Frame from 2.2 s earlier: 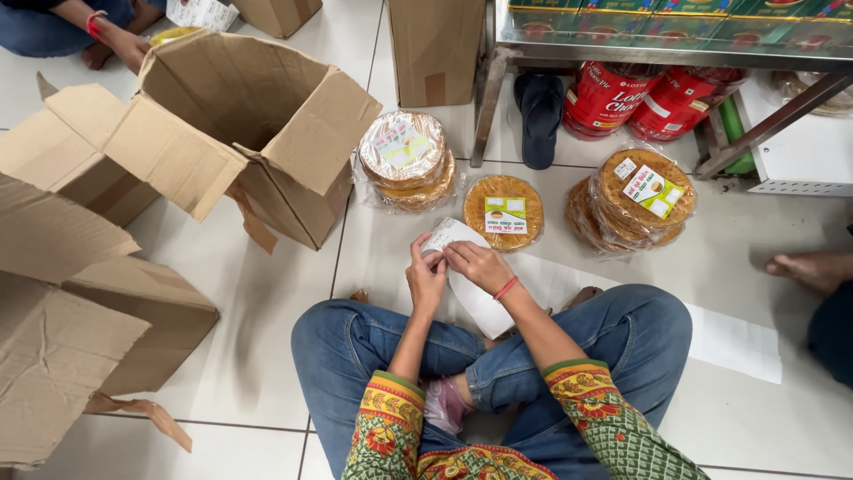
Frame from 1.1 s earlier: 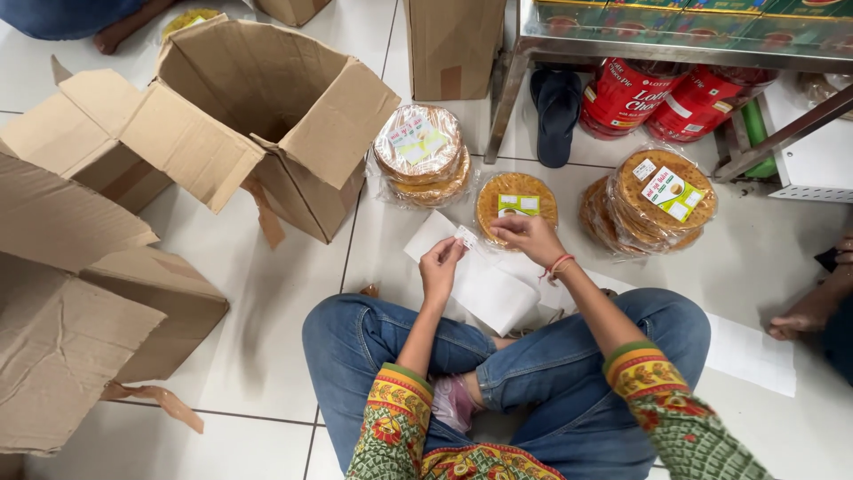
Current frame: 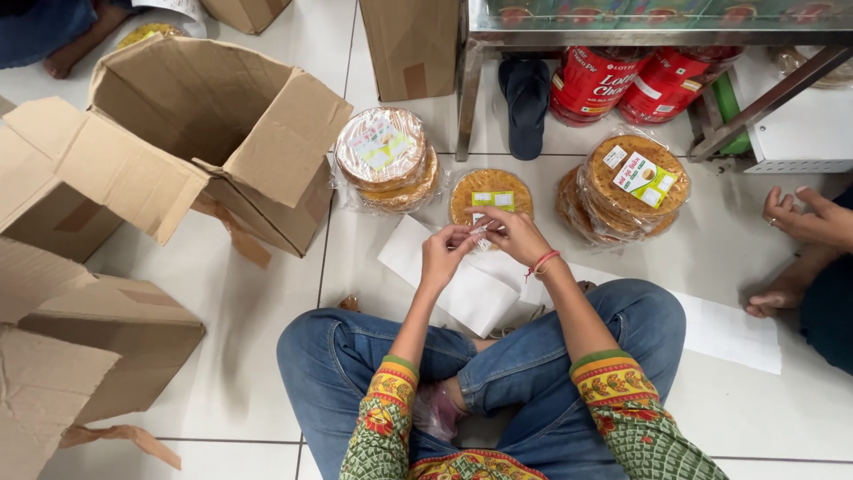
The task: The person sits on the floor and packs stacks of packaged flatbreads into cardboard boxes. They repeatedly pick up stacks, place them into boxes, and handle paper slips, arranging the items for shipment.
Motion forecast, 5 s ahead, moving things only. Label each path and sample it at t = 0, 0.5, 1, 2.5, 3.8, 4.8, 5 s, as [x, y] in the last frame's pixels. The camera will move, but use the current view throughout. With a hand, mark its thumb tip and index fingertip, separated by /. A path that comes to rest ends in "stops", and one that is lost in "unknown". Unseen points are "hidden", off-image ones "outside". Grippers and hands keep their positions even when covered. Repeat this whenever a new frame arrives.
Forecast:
wrapped round flatbread pack: [490, 204] [490, 204] [490, 204] [490, 204] [486, 203] [634, 169] [615, 153]
small white sticker: [478, 231] [495, 222] [494, 218] [493, 229] [572, 145] stops
left hand: [474, 237]/[467, 228] [491, 227]/[487, 224] [478, 221]/[477, 223] [479, 231]/[475, 232] [472, 230]/[437, 230] [373, 231]/[370, 228] [366, 238]/[351, 239]
right hand: [482, 236]/[470, 210] [491, 230]/[504, 197] [496, 217]/[495, 214] [497, 229]/[507, 222] [503, 213]/[527, 215] [627, 184]/[634, 188] [553, 179]/[542, 177]

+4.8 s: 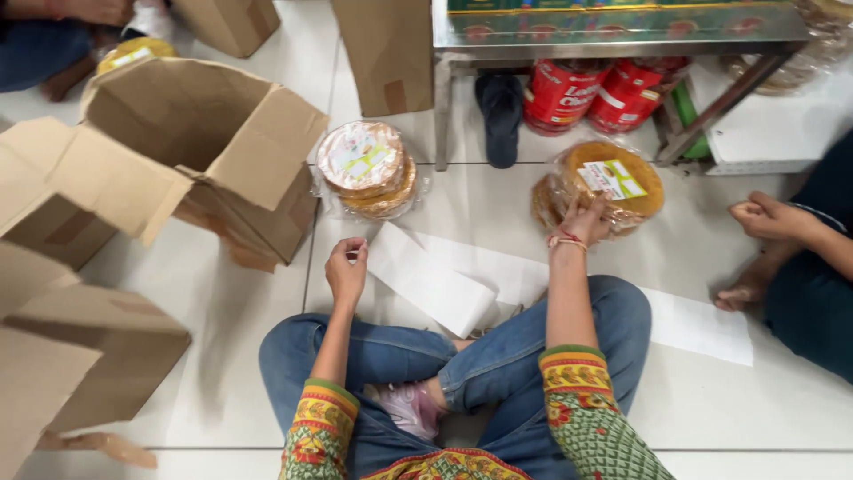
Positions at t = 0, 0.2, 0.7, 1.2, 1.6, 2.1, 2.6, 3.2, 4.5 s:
long white label backing strip: [446, 291] [446, 291] [427, 283] [418, 284] [409, 289] [418, 293] [418, 293] [428, 283] [430, 274]
wrapped round flatbread pack: [613, 181] [602, 164] stops
small white sticker: hidden hidden hidden hidden [397, 239] [397, 244] [396, 251] [380, 254] [355, 217]
left hand: [366, 246]/[363, 242] [360, 253]/[345, 254] [397, 267]/[396, 261] [397, 260]/[377, 250] [397, 255]/[382, 249] [395, 260]/[382, 250] [397, 263]/[384, 252] [394, 263]/[374, 250] [353, 219]/[355, 215]
right hand: [607, 196]/[614, 200] [537, 193]/[528, 191] [412, 245]/[422, 227] [405, 247]/[408, 225] [400, 255]/[387, 246] [402, 260]/[393, 250] [398, 252]/[399, 246] [424, 227]/[422, 226] [372, 148]/[395, 156]

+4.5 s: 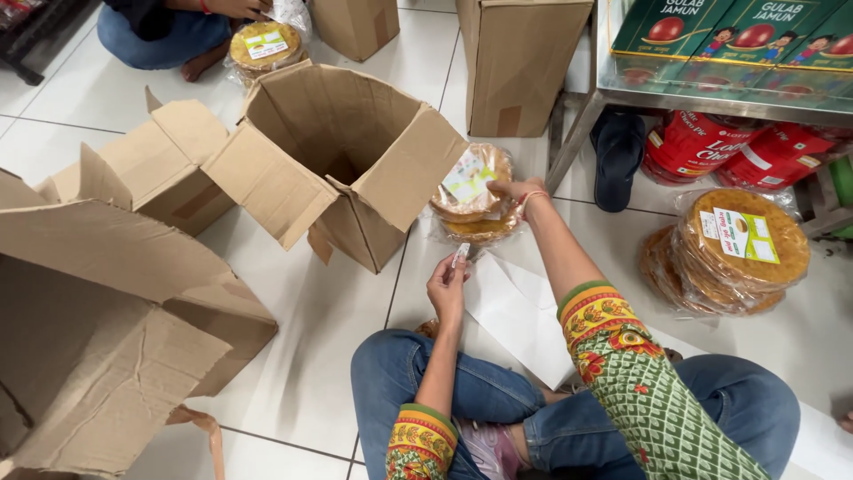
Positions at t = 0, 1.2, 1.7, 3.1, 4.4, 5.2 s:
wrapped round flatbread pack: [471, 180] [573, 275] [570, 285] [580, 295] [697, 295] [697, 295]
wrapped round flatbread pack: hidden [487, 209] [487, 209] [487, 209] [487, 209] [592, 254]
small white sticker: [461, 255] [547, 268] [550, 260] [719, 277] stops
left hand: [460, 258]/[461, 252] [529, 267]/[528, 265] [535, 263]/[533, 261] [552, 279]/[528, 283] [453, 251]/[427, 233] [462, 280]/[430, 286]
right hand: [490, 186]/[509, 196] [580, 252]/[582, 247] [546, 257]/[549, 252] [569, 265]/[613, 264] [588, 232]/[595, 218] [622, 231]/[622, 218]

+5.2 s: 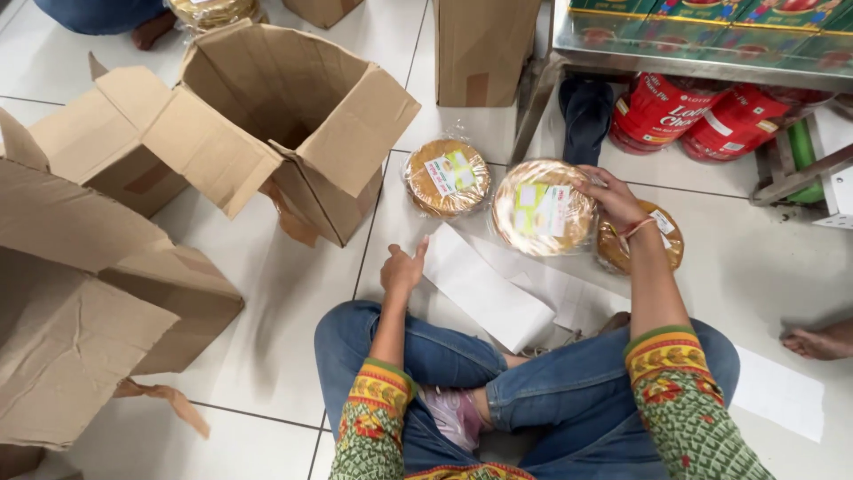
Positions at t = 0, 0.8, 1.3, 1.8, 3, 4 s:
wrapped round flatbread pack: [544, 208] [532, 243] stops
small white sticker: hidden hidden [474, 240] [477, 240] [475, 245] [532, 216]
left hand: [425, 243]/[395, 251] [465, 268]/[452, 246] [468, 265]/[451, 242] [467, 264]/[449, 243] [469, 254]/[468, 245] [523, 212]/[525, 207]
right hand: [571, 184]/[573, 173] [483, 259]/[483, 225] [478, 264]/[474, 256] [476, 258]/[477, 251] [491, 247]/[484, 244] [537, 216]/[544, 214]

